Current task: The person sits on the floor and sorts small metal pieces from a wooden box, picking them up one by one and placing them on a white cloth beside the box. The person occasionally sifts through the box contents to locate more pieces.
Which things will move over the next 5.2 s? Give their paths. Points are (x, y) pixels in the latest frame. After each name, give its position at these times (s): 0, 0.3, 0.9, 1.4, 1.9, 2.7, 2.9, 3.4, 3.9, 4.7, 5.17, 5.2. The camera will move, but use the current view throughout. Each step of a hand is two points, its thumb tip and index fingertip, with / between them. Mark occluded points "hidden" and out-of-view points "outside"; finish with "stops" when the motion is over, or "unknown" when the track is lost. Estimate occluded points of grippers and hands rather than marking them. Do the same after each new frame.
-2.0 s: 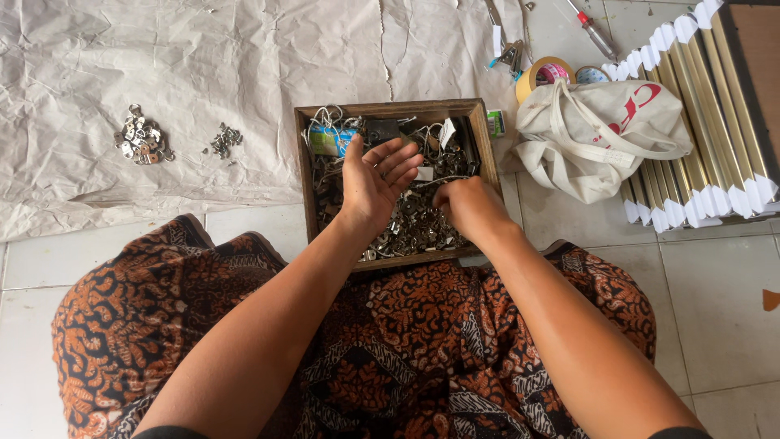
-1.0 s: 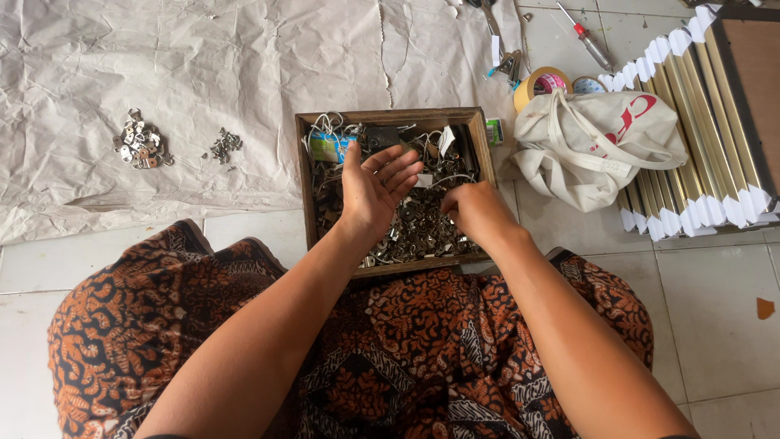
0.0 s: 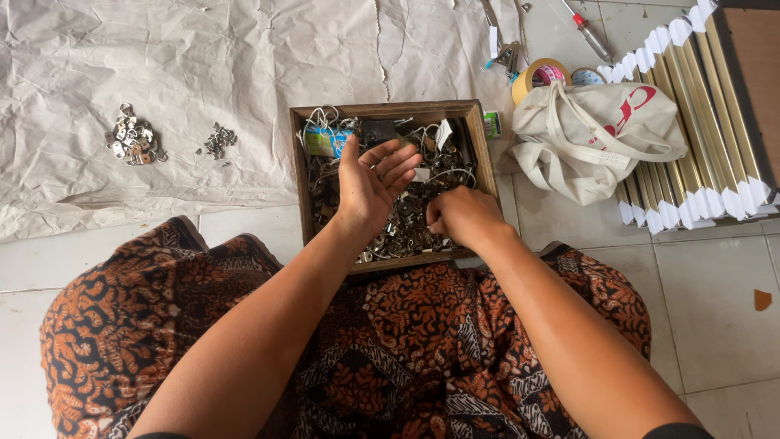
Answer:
handful of small metal screws: (375, 169) (375, 169) (374, 169) (374, 169) (374, 169) (374, 170) (374, 169) (375, 168) (375, 168) (380, 169) (411, 192) (413, 194)
left hand: (351, 138)/(399, 141) (348, 138)/(398, 142) (348, 139)/(399, 141) (347, 139)/(398, 142) (347, 140)/(399, 143) (345, 139)/(399, 144) (347, 140)/(398, 144) (346, 138)/(399, 141) (346, 139)/(399, 142) (351, 139)/(404, 143) (377, 153)/(437, 171) (382, 155)/(441, 174)
right hand: (430, 231)/(434, 229) (438, 212)/(436, 211) (438, 220)/(437, 217) (444, 212)/(440, 210) (435, 215)/(435, 211) (437, 208)/(438, 215) (444, 196)/(440, 195) (459, 210)/(444, 213) (457, 208)/(446, 206) (435, 225)/(434, 218) (436, 193)/(435, 190) (436, 190)/(436, 189)

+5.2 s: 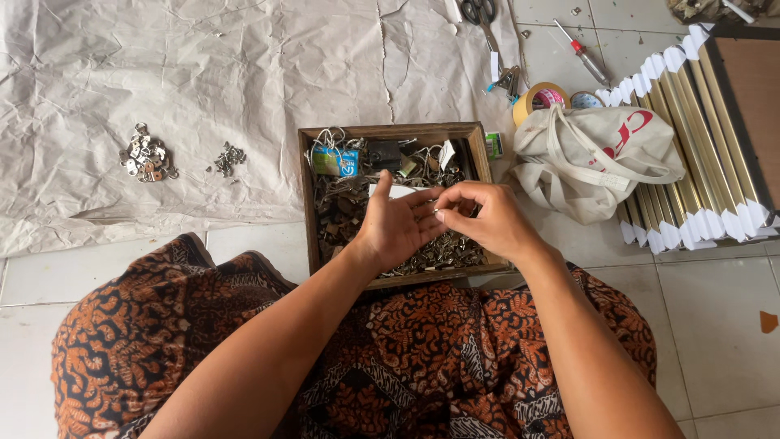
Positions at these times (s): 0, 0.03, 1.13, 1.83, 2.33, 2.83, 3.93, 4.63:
handful of small metal screws: (414, 211) (416, 212) (386, 196) (390, 198) (417, 215) (390, 192) stops
left hand: (381, 172)/(440, 190) (386, 175)/(444, 193) (386, 174)/(408, 162) (389, 170)/(415, 164) (422, 185)/(455, 186) (389, 176)/(413, 157) (386, 173)/(410, 158) (386, 171)/(412, 158)
right hand: (438, 212)/(438, 210) (439, 210)/(439, 209) (455, 257)/(452, 253) (440, 239)/(440, 236) (493, 161)/(486, 163) (440, 220)/(439, 220) (441, 238)/(438, 239) (453, 247)/(453, 242)

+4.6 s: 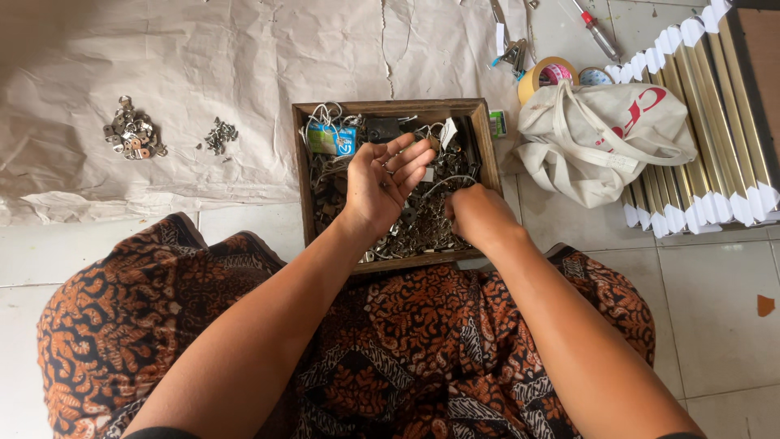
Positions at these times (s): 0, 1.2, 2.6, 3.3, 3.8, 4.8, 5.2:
handful of small metal screws: (388, 174) (388, 174) (423, 195) (423, 204) (395, 184) stops
left hand: (385, 149)/(413, 136) (385, 146)/(413, 134) (398, 147)/(452, 164) (441, 192)/(465, 162) (391, 138)/(433, 129) (379, 134)/(419, 122) (380, 132)/(419, 120)
right hand: (453, 229)/(454, 224) (444, 197)/(441, 198) (444, 198)/(438, 203) (503, 136)/(485, 155) (450, 204)/(446, 204) (439, 211)/(441, 212) (437, 223)/(450, 232)

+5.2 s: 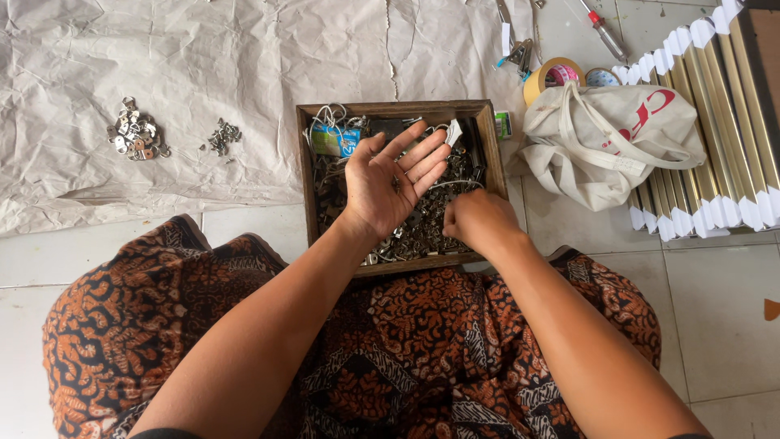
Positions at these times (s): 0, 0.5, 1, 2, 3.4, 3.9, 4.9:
handful of small metal screws: (395, 184) (394, 186) (412, 203) (394, 183) stops
left hand: (384, 135)/(424, 123) (382, 138)/(422, 125) (406, 150)/(460, 155) (394, 159)/(428, 128) (391, 145)/(428, 125) stops
right hand: (441, 226)/(454, 235) (444, 224)/(445, 223) (481, 156)/(470, 156) (432, 223)/(441, 227) (424, 217)/(435, 218) (439, 219)/(438, 215) (435, 229)/(433, 230)

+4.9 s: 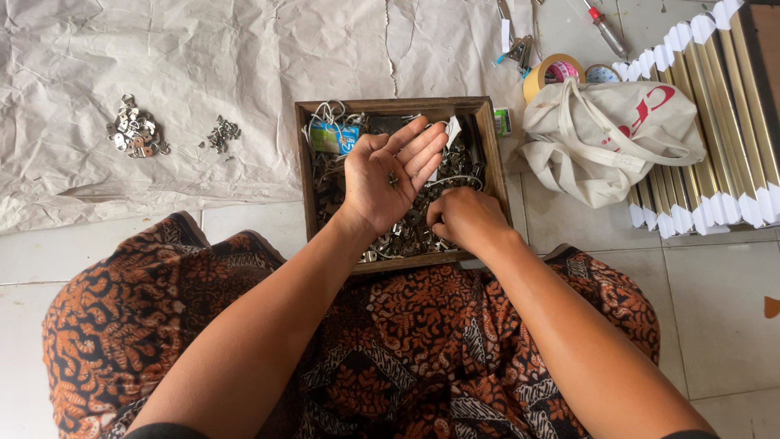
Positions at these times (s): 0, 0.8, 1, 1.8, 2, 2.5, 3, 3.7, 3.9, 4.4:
handful of small metal screws: (392, 179) (402, 193) (410, 196) (380, 166) stops
left hand: (388, 139)/(426, 119) (389, 140)/(441, 138) (396, 140)/(458, 148) (369, 120)/(405, 106) stops
right hand: (434, 226)/(432, 227) (447, 178)/(441, 191) (480, 148)/(463, 156) (429, 217)/(431, 215) (442, 212)/(443, 211) (440, 207)/(443, 207) (441, 214)/(436, 222) (423, 231)/(416, 223) (428, 231)/(429, 233) (414, 235)/(416, 235)

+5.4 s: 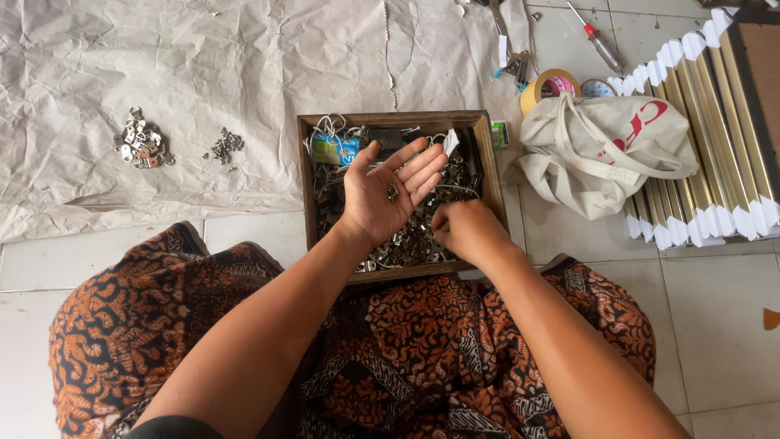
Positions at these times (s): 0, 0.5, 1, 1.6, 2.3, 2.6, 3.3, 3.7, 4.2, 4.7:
handful of small metal screws: (392, 193) (392, 191) (393, 194) (393, 193) (393, 202) (401, 209) (393, 195) stops
left hand: (376, 143)/(426, 140) (370, 138)/(427, 137) (370, 138)/(427, 138) (370, 138)/(427, 138) (368, 147)/(426, 150) (377, 152)/(441, 161) (366, 142)/(424, 143) stops
right hand: (435, 233)/(433, 229) (429, 230)/(421, 224) (430, 236)/(428, 232) (444, 235)/(442, 236) (429, 235)/(435, 234) (445, 214)/(437, 212) (439, 220)/(442, 217) (446, 244)/(443, 239) (437, 231)/(436, 223) (439, 212)/(436, 210)

